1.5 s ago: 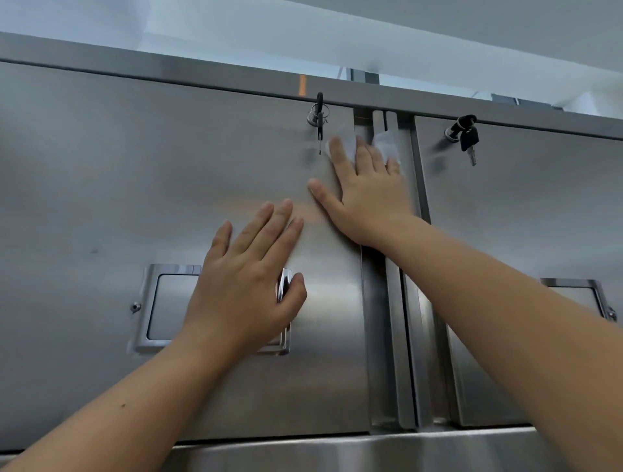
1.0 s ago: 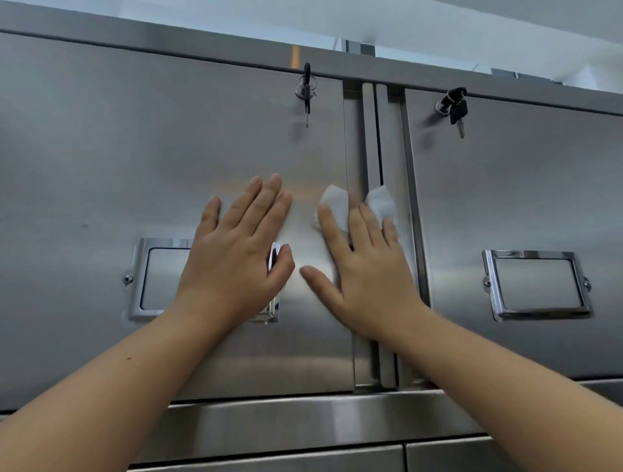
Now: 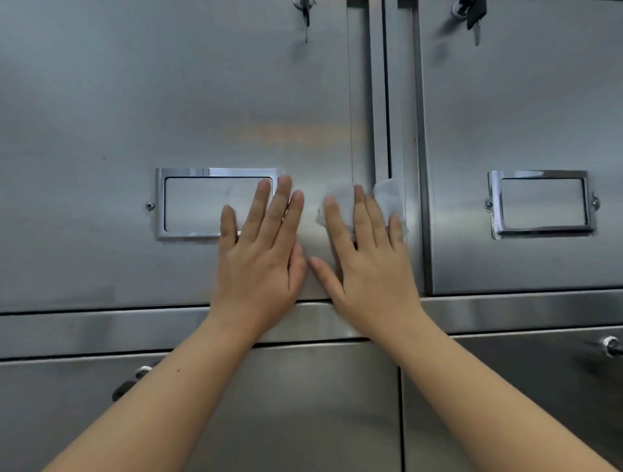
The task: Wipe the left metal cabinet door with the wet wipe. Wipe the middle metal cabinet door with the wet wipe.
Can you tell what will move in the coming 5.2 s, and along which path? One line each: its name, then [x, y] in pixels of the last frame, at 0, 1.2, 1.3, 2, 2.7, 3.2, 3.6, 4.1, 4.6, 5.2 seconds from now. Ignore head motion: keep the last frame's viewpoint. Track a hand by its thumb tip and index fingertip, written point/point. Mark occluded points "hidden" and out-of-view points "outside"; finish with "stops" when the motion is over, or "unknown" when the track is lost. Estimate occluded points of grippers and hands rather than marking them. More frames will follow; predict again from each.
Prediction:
white wet wipe: [363, 206] [365, 290] [363, 289] [367, 295] [374, 328] [358, 395] outside outside outside hidden
left hand: [295, 239]/[291, 188] [295, 314]/[285, 259] [293, 321]/[286, 267] [292, 319]/[286, 266] [301, 364]/[290, 313] [319, 458]/[310, 399] outside outside outside unknown
right hand: [314, 252]/[332, 196] [317, 331]/[337, 279] [318, 331]/[337, 278] [327, 339]/[349, 286] [339, 377]/[355, 327] [348, 445]/[359, 385] outside/[374, 471] outside outside unknown

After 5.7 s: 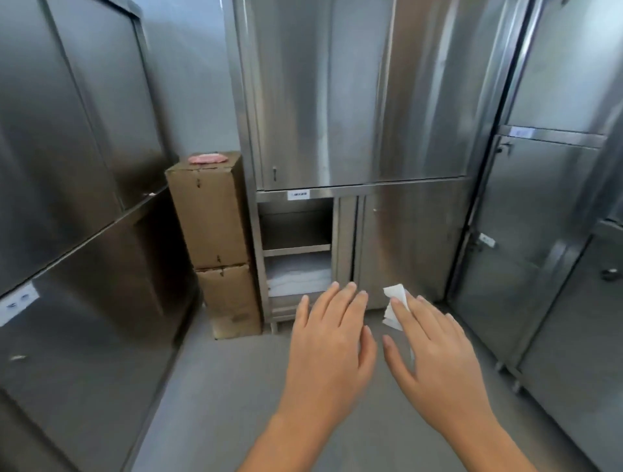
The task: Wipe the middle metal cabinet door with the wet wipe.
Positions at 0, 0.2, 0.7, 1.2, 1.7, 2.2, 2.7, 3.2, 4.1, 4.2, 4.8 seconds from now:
white wet wipe: [396, 305] [459, 300] [464, 226] [484, 199] [516, 173] [497, 170] [479, 143] [490, 124] [534, 50] [536, 46] [540, 38]
left hand: [365, 330]/[365, 301] [425, 314]/[424, 287] [430, 226]/[434, 214] [455, 194]/[461, 188] [488, 177]/[493, 167] [476, 171]/[479, 166] [456, 148]/[459, 143] [470, 136]/[474, 130] [511, 73]/[517, 63] [514, 67]/[519, 56] [516, 60]/[521, 47]
right hand: [393, 321]/[397, 307] [453, 315]/[460, 303] [453, 238]/[468, 231] [473, 208]/[488, 203] [506, 181]/[519, 176] [490, 176]/[499, 173] [471, 148]/[482, 145] [482, 130]/[493, 125] [527, 64]/[537, 50] [529, 61]/[538, 45] [530, 54]/[538, 34]

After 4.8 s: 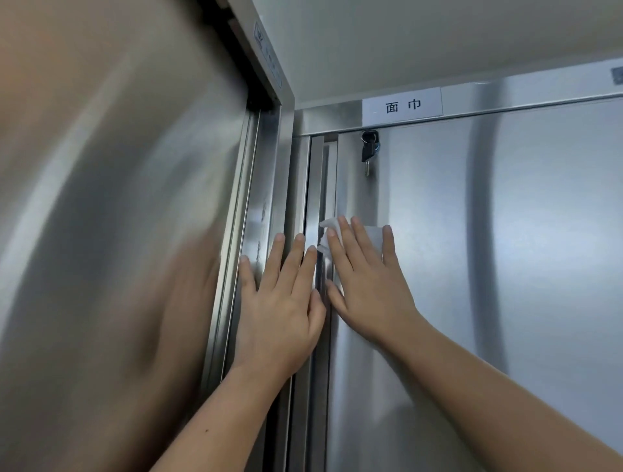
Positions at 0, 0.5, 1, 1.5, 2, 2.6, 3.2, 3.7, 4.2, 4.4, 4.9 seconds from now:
white wet wipe: [350, 240] [335, 179] [332, 185] [328, 159] [332, 145] [324, 153] [325, 149] [325, 160] [326, 171] [328, 232] [325, 263]
left hand: [311, 288]/[309, 251] [311, 286]/[305, 248] [306, 287]/[302, 246] [302, 293]/[299, 252] [303, 303]/[301, 257] [303, 304]/[300, 259] [302, 304]/[299, 258] [302, 304]/[299, 258] [300, 306]/[299, 259] [294, 317]/[289, 265] [288, 366]/[269, 308]
right hand: [330, 277]/[337, 231] [314, 211]/[321, 165] [305, 220]/[317, 172] [301, 192]/[318, 145] [297, 178]/[309, 135] [296, 188]/[307, 137] [298, 182]/[311, 138] [296, 199]/[308, 150] [296, 209]/[309, 160] [299, 280]/[308, 224] [298, 316]/[304, 253]

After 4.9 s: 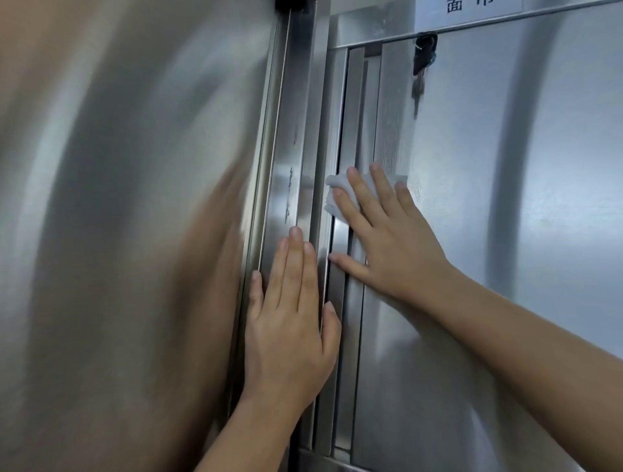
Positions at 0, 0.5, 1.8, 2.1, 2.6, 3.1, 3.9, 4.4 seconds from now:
white wet wipe: [362, 196] [364, 212] [341, 374] [352, 322] [347, 359] [345, 397] [367, 391] [377, 388]
left hand: [323, 300]/[302, 240] [317, 323]/[299, 262] [297, 422]/[283, 350] [295, 436]/[281, 358] [301, 452]/[283, 371] [297, 451]/[284, 372] stops
right hand: [331, 252]/[338, 185] [329, 265]/[340, 197] [318, 455]/[314, 369] [318, 380]/[331, 304] [318, 419]/[324, 340] [328, 463]/[323, 380] [358, 455]/[342, 380] [349, 450]/[355, 378]

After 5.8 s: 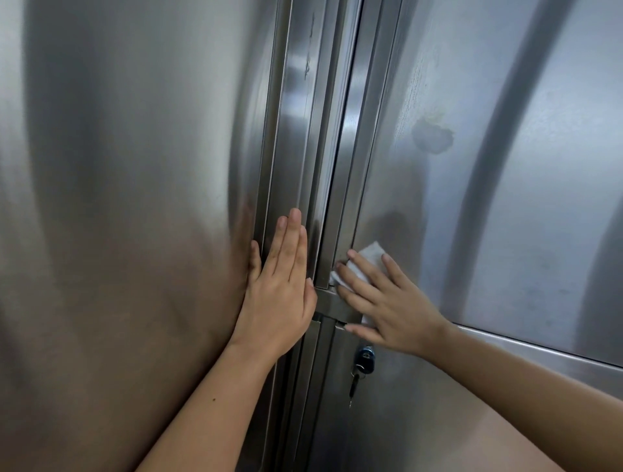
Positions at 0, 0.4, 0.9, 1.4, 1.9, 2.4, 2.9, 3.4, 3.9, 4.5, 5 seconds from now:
white wet wipe: [364, 273] [373, 245] [368, 276] [373, 226] [394, 112] outside outside outside outside outside outside
left hand: [303, 275]/[297, 221] [304, 276]/[298, 222] [306, 275]/[298, 222] [319, 247]/[310, 193] [353, 138]/[344, 92] [341, 119]/[332, 62] [334, 125]/[330, 68] [334, 129]/[329, 69] [332, 132]/[329, 75] [332, 137]/[331, 80] [330, 139]/[328, 83]
right hand: [346, 318]/[347, 278] [349, 295]/[350, 250] [348, 326]/[344, 277] [355, 279]/[348, 237] [371, 168]/[366, 128] [382, 42]/outside outside outside outside outside outside

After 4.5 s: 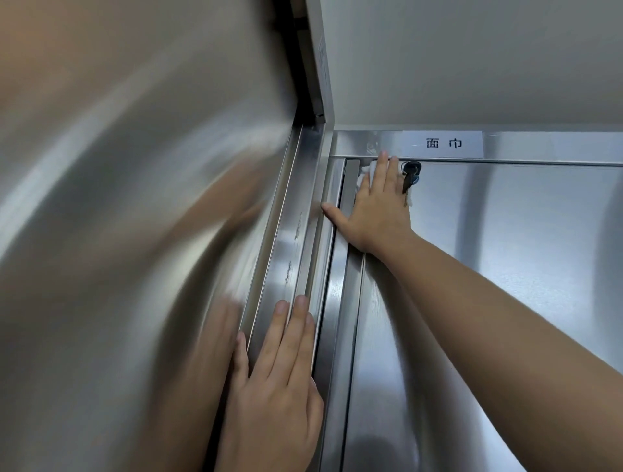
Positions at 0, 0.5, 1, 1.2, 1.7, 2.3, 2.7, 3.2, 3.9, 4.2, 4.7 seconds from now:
white wet wipe: [383, 185] [382, 208] [384, 231] [384, 233] [382, 273] [381, 314] [372, 374] [366, 441] outside outside outside
left hand: [306, 377]/[305, 313] [303, 379]/[303, 315] [303, 379]/[302, 315] [302, 379]/[301, 315] [304, 383]/[301, 313] [306, 375]/[302, 314] [305, 370]/[300, 312] [316, 367]/[303, 311] stops
right hand: [324, 200]/[370, 163] [322, 228]/[365, 186] [323, 257]/[360, 210] [320, 253]/[363, 208] [314, 298]/[359, 242] [304, 338]/[355, 281] [299, 412]/[352, 348] outside/[346, 408] outside/[346, 470] outside outside

